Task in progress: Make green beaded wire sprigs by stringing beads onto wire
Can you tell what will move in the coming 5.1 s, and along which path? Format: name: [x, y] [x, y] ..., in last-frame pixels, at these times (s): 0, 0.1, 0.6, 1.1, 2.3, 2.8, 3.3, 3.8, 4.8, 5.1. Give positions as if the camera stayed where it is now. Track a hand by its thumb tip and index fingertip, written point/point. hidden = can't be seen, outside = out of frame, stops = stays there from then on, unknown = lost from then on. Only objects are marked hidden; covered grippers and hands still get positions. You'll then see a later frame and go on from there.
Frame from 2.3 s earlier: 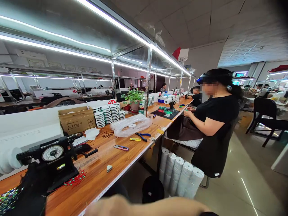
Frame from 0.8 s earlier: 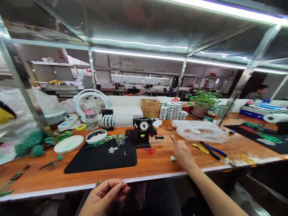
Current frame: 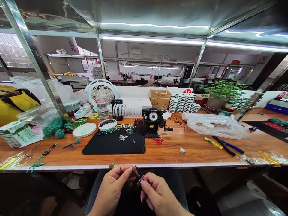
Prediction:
pink and purple thread snips: [139, 175] [139, 175] [141, 175] [202, 145] stops
thin dark wire: hidden hidden hidden hidden hidden hidden [134, 140] [142, 159] [134, 159] [135, 159]
small white bead: hidden hidden hidden hidden hidden hidden hidden [145, 165] [134, 166] [135, 167]
left hand: [132, 168]/[136, 169] [132, 169]/[136, 170] [137, 173]/[139, 175] [146, 161]/[146, 166] [141, 136]/[140, 138] [140, 128]/[138, 130] [139, 131]/[136, 135] [145, 164]/[144, 166] [131, 162]/[130, 167] [132, 161]/[129, 169]
right hand: [140, 179]/[142, 192] [140, 179]/[141, 193] [149, 170]/[148, 189] [169, 163]/[168, 150] [149, 150]/[150, 154] [151, 151]/[151, 154] [149, 144]/[148, 149] [139, 153]/[138, 158] [134, 166]/[133, 173] [136, 170]/[134, 177]

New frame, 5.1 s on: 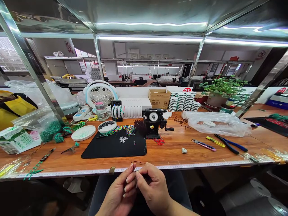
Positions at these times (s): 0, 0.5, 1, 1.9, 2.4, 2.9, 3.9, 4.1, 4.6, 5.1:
thin dark wire: [136, 163] [137, 163] [138, 164] [131, 169] [131, 170] [131, 169] [178, 155] [178, 155] [176, 155] [168, 150]
small white bead: [136, 171] [138, 169] [137, 171] [136, 174] [138, 180] [136, 183] [176, 167] [176, 167] [175, 168] hidden
small red and green bead piece: hidden hidden hidden hidden hidden hidden hidden hidden [157, 141] [163, 161]
left hand: [133, 165]/[130, 174] [135, 166]/[131, 178] [140, 165]/[138, 178] [136, 175]/[137, 180] [138, 180]/[134, 194] [136, 180]/[133, 194] [158, 140]/[158, 143] [157, 137]/[159, 139] [156, 144]/[156, 146] [165, 155]/[160, 155]
right hand: [138, 174]/[136, 181] [137, 171]/[137, 179] [143, 167]/[145, 177] [140, 180]/[144, 189] [138, 182]/[141, 193] [136, 187]/[141, 195] [177, 165]/[180, 174] [178, 166]/[181, 174] [177, 167]/[179, 177] [168, 159]/[168, 167]

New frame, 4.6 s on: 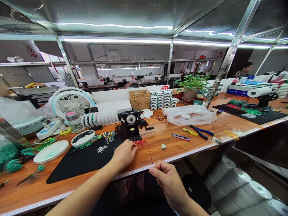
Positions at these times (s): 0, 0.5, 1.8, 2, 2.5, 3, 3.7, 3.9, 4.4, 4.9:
thin dark wire: [151, 156] [143, 153] [129, 158] [131, 158] [128, 168] [125, 185] [125, 168] [125, 166] [125, 166] [120, 161]
small white bead: [150, 170] hidden [127, 175] [130, 175] hidden hidden hidden hidden hidden hidden
small red and green bead piece: [136, 145] [137, 166] [123, 167] [124, 166] [119, 166] [119, 171] [125, 163] [125, 162] [125, 163] [121, 159]
left hand: [136, 147]/[136, 150] [138, 159]/[135, 160] [124, 171]/[125, 175] [124, 168]/[126, 171] [120, 169]/[121, 170] [119, 170]/[120, 172] [125, 165]/[125, 167] [125, 165]/[126, 167] [127, 164]/[125, 168] [119, 162]/[122, 167]
right hand: [151, 168]/[154, 177] [142, 162]/[143, 170] [127, 162]/[128, 170] [127, 161]/[127, 170] [127, 170]/[127, 164] [128, 196]/[131, 210] [127, 162]/[127, 162] [126, 162]/[125, 166] [126, 161]/[125, 167] [126, 168]/[119, 169]

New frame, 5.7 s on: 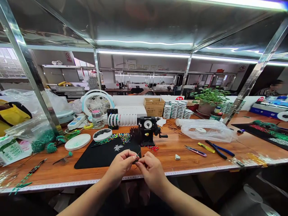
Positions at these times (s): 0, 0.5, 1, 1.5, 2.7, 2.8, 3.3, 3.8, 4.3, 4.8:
thin dark wire: [136, 163] [137, 153] [135, 155] [135, 158] [136, 153] [137, 153] [134, 157] [138, 152] [137, 149] [137, 152]
left hand: [137, 155]/[137, 158] [135, 159]/[140, 161] [134, 158]/[138, 161] [135, 154]/[134, 158] [132, 158]/[138, 158] [134, 159]/[139, 159] [134, 154]/[133, 159] [133, 156]/[140, 156] [134, 151]/[137, 151] [140, 150]/[138, 154]
right hand: [139, 162]/[137, 165] [139, 148]/[138, 150] [139, 156]/[135, 158] [136, 159]/[137, 161] [138, 148]/[136, 151] [137, 148]/[136, 151] [136, 160]/[133, 164] [138, 148]/[137, 151] [138, 150]/[137, 153] [140, 151]/[137, 156]

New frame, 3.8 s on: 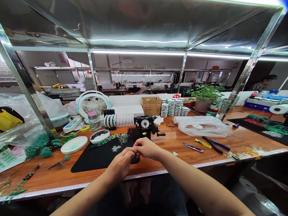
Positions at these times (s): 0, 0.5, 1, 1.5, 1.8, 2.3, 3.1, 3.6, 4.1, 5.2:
thin dark wire: [135, 152] [134, 150] [135, 153] [139, 150] [139, 150] [137, 152] [142, 157] [140, 158] [140, 159] [142, 154]
left hand: [130, 157]/[137, 157] [131, 152]/[135, 152] [137, 151]/[135, 154] [138, 151]/[139, 149] [138, 150]/[138, 149] [137, 147]/[135, 146] [138, 157]/[142, 152] [139, 154]/[137, 158] [139, 156]/[139, 157] [140, 152]/[140, 153]
right hand: [135, 149]/[134, 152] [135, 150]/[135, 154] [137, 152]/[134, 157] [140, 149]/[137, 151] [139, 150]/[137, 152] [139, 152]/[136, 154] [145, 152]/[146, 156] [142, 157]/[140, 161] [142, 157]/[141, 160] [143, 154]/[141, 158]

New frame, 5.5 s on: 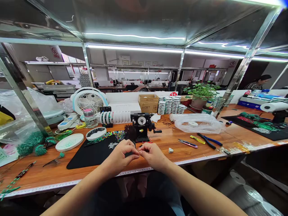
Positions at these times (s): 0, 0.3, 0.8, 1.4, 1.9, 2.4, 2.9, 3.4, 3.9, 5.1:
thin dark wire: [139, 152] [138, 152] [136, 153] [136, 159] [136, 159] [133, 156] [131, 153] [131, 153] [132, 155] [135, 151]
left hand: [138, 156]/[139, 154] [138, 153]/[142, 150] [135, 153]/[139, 153] [138, 155]/[135, 164] [136, 155]/[136, 162] [133, 152]/[133, 159] [133, 155]/[135, 161] [133, 155]/[133, 163] [133, 155]/[134, 162] [133, 154]/[136, 155]
right hand: [139, 152]/[137, 155] [139, 151]/[137, 155] [138, 151]/[139, 152] [140, 152]/[135, 155] [139, 150]/[138, 151] [137, 158]/[134, 161] [136, 152]/[131, 152] [133, 152]/[131, 157] [135, 158]/[133, 157] [137, 147]/[136, 151]

